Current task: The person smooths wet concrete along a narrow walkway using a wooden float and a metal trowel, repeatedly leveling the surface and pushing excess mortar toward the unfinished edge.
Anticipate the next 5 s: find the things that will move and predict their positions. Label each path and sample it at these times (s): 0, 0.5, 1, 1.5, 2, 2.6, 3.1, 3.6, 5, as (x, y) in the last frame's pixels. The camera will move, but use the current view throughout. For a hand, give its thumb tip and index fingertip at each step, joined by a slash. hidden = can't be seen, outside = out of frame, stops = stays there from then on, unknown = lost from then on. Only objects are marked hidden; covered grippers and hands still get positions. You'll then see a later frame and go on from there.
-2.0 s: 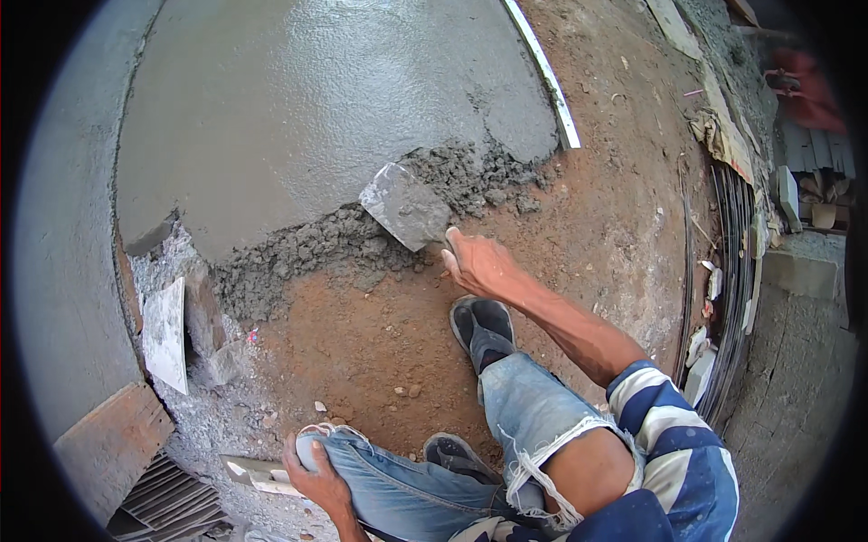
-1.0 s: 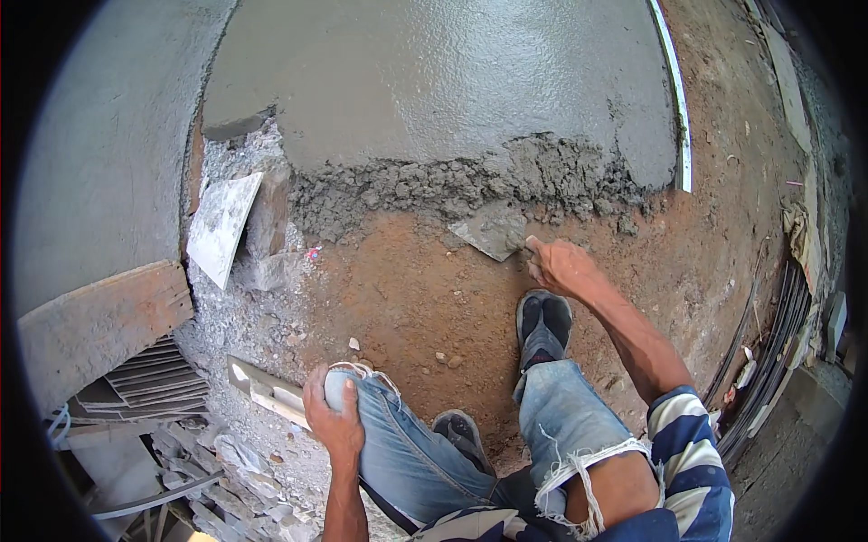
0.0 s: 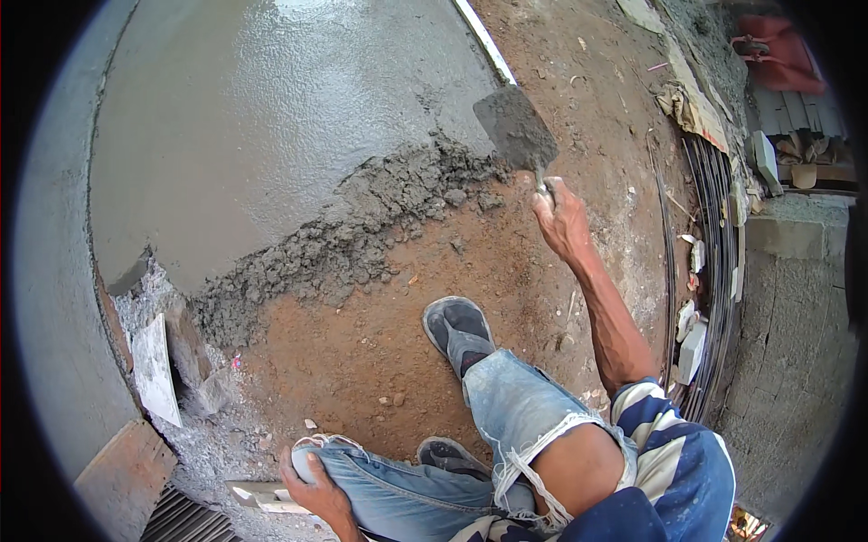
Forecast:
metal trowel with wooden handle: (523, 145) (476, 127) (491, 105) (395, 252) (216, 282) (325, 239) (464, 190) (453, 185) (462, 126)
left hand: (309, 456)/(287, 451) (308, 457)/(286, 454) (312, 459)/(290, 454) (323, 466)/(296, 460) (319, 497)/(296, 494) (319, 494)/(296, 491) (311, 484)/(291, 480) (307, 454)/(287, 448) (309, 452)/(288, 449)
right hand: (540, 196)/(547, 185) (509, 145)/(514, 138) (508, 118)/(517, 124) (431, 289)/(440, 275) (242, 285)/(254, 275) (353, 240)/(369, 231) (495, 210)/(507, 206) (482, 198)/(497, 199) (484, 140)/(501, 158)

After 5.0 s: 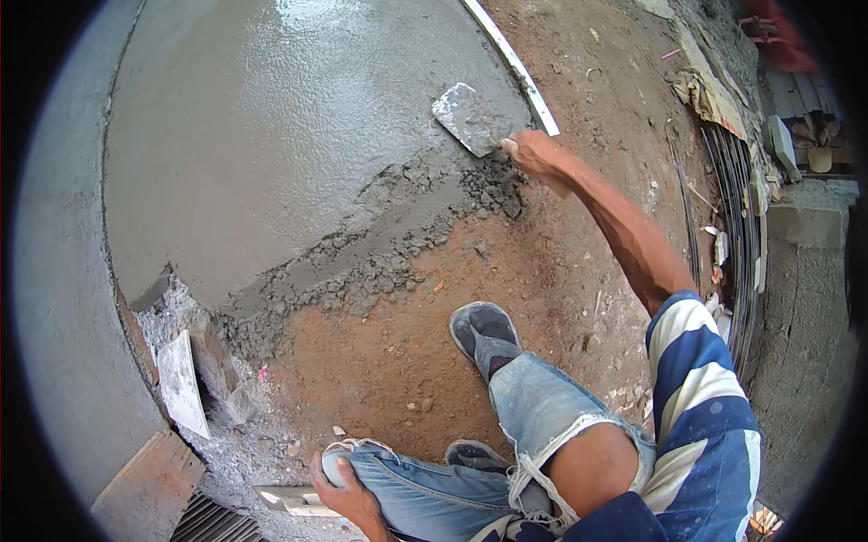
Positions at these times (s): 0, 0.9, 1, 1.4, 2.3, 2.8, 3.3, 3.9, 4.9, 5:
metal trowel with wooden handle: (480, 129) (508, 175) (485, 184) (434, 273) (588, 294) stops
long wooden float: (304, 501) (304, 501) (304, 501) (304, 501) (304, 501) (315, 506) outside (160, 336) (195, 244) (198, 239)
left hand: (339, 459)/(318, 456) (340, 447)/(318, 441) (336, 450)/(314, 445) (348, 454)/(325, 448) (359, 497)/(354, 509) (352, 500)/(358, 507) outside (171, 339)/(165, 341) (193, 244)/(189, 252) (195, 239)/(191, 247)
right hand: (504, 143)/(521, 159) (512, 191)/(497, 207) (482, 203)/(467, 219) (461, 296)/(463, 317) (513, 279)/(513, 267) (474, 332)/(473, 323) (473, 332)/(471, 326) (490, 324)/(489, 319) (487, 318)/(486, 312) (487, 317)/(487, 313)

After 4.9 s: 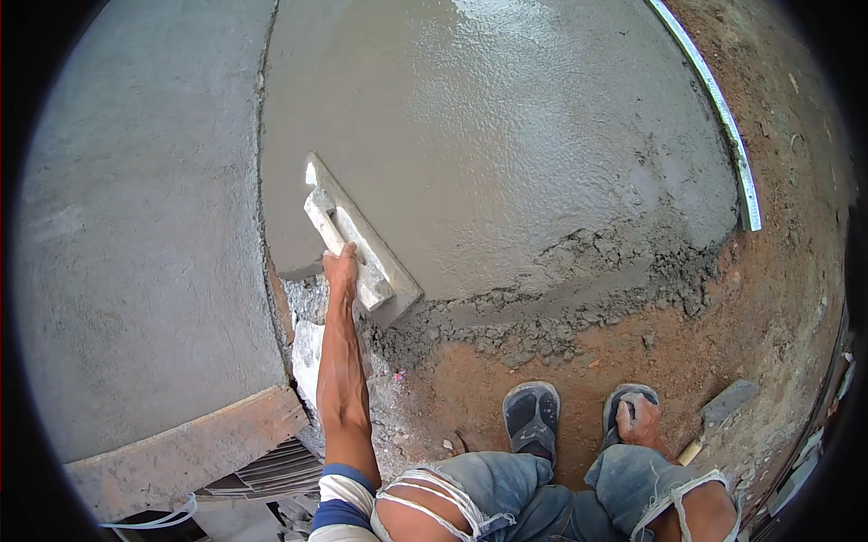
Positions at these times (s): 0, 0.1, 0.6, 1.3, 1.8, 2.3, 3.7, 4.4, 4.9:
long wooden float: (355, 244) (359, 240) (375, 210) (483, 150) (621, 211) (470, 114) (463, 130) (428, 78) (472, 62)
left hand: (353, 243)/(348, 247) (356, 239)/(352, 243) (372, 208)/(370, 210) (478, 159)/(467, 156) (591, 258)/(572, 228) (466, 134)/(453, 127) (456, 167)/(441, 155) (423, 72)/(422, 80) (469, 57)/(465, 66)
right hand: (624, 403)/(626, 398) (624, 403)/(626, 399) (621, 406)/(622, 402) (619, 409)/(622, 404) (616, 406)/(619, 403) (612, 406)/(618, 407) (616, 407)/(620, 406) (612, 415)/(617, 415) (610, 414)/(616, 412)

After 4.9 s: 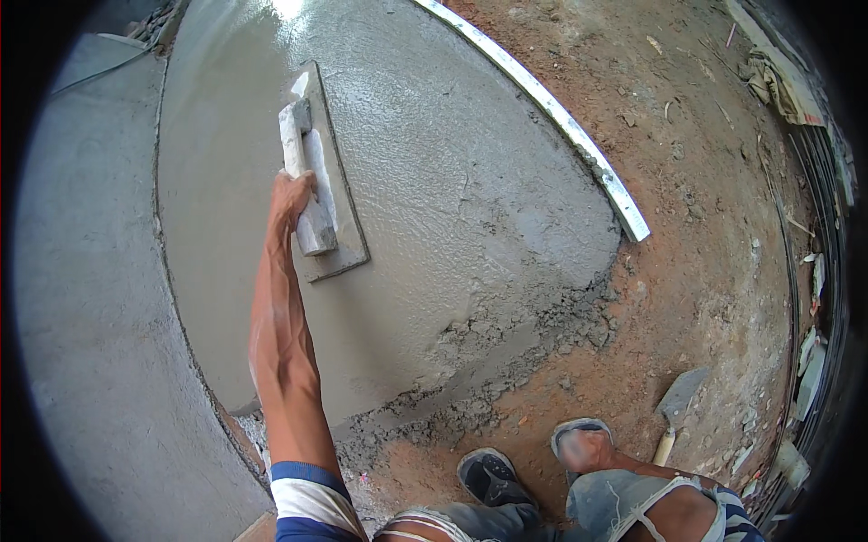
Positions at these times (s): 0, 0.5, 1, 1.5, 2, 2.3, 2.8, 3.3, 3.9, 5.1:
long wooden float: (319, 176) (379, 180) (490, 277) (484, 353) (479, 291) (343, 367) (304, 409) (319, 362) (400, 310) (479, 246)
left hand: (310, 177)/(312, 186) (370, 198)/(356, 192) (471, 326)/(445, 297) (499, 406)/(465, 381) (533, 493)/(540, 463) (524, 480)/(526, 458) (500, 495)/(502, 471) (498, 489)/(502, 468) (494, 469)/(503, 458) (480, 463)/(493, 458)
right hand: (565, 448)/(570, 444) (562, 446)/(568, 442) (562, 438)/(568, 434) (510, 397)/(517, 368) (468, 308)/(481, 272) (319, 374)/(325, 343) (289, 423)/(293, 398) (297, 371)/(308, 344) (382, 314)/(392, 276) (460, 238)/(470, 212)

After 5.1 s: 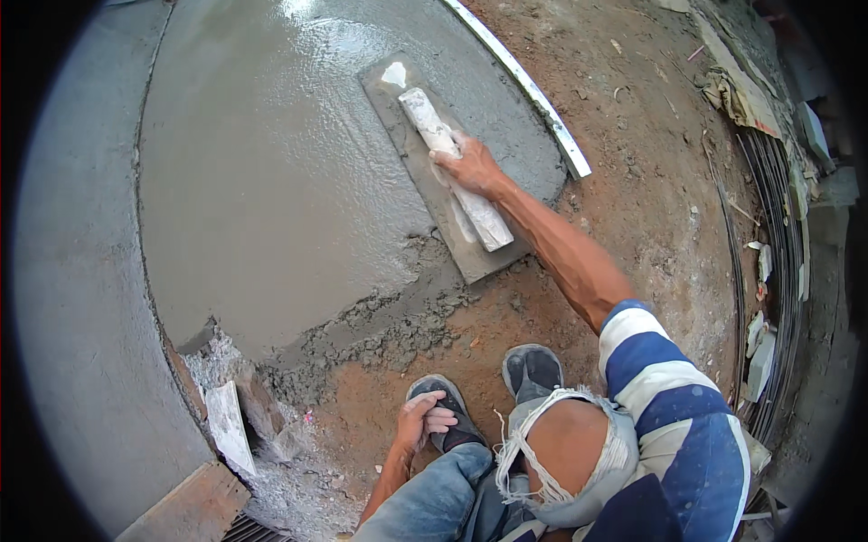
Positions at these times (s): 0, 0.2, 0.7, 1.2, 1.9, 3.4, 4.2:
long wooden float: (445, 168) (509, 207) (474, 151) (486, 140) (509, 179) (465, 79) (371, 67)
left hand: (430, 397)/(443, 395) (430, 395)/(443, 394) (431, 394)/(444, 392) (430, 397)/(445, 396) (428, 393)/(442, 392) (421, 416)/(435, 409) (413, 472)/(423, 474)
right hand: (431, 156)/(440, 142) (516, 210)/(522, 198) (472, 151)/(485, 136) (472, 125)/(487, 121) (510, 186)/(520, 171) (446, 54)/(467, 54) (343, 50)/(366, 45)

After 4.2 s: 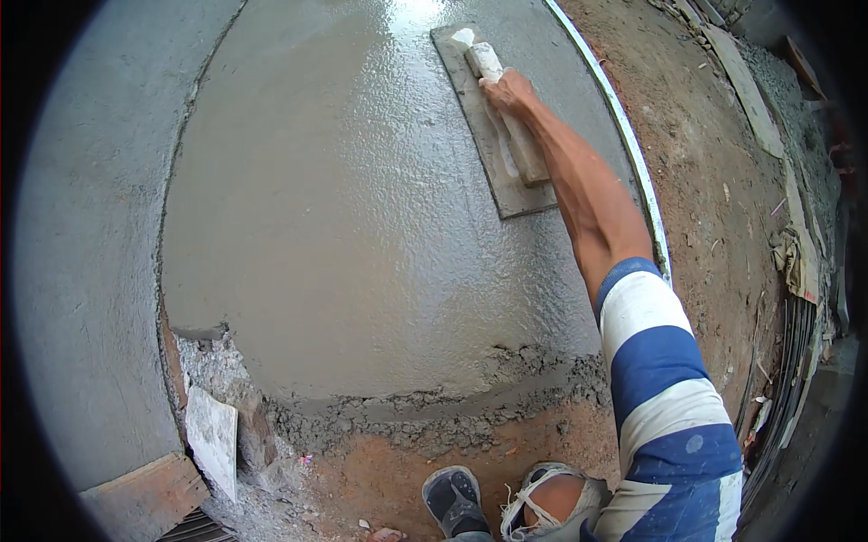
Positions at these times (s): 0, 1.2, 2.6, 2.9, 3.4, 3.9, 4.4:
long wooden float: (499, 119) (429, 259) (486, 147) (545, 181) (605, 282) (615, 344) (494, 317)
left hand: (398, 536)/(407, 539) (398, 521)/(404, 525) (403, 532)/(411, 533) (405, 520)/(411, 524) (434, 503)/(438, 507) (456, 499)/(456, 504) (454, 501)/(457, 506)
right hand: (477, 87)/(500, 92) (428, 250)/(435, 223) (460, 111)/(484, 109) (535, 142)/(556, 145) (606, 255)/(622, 252) (624, 340)/(634, 330) (480, 308)/(497, 294)

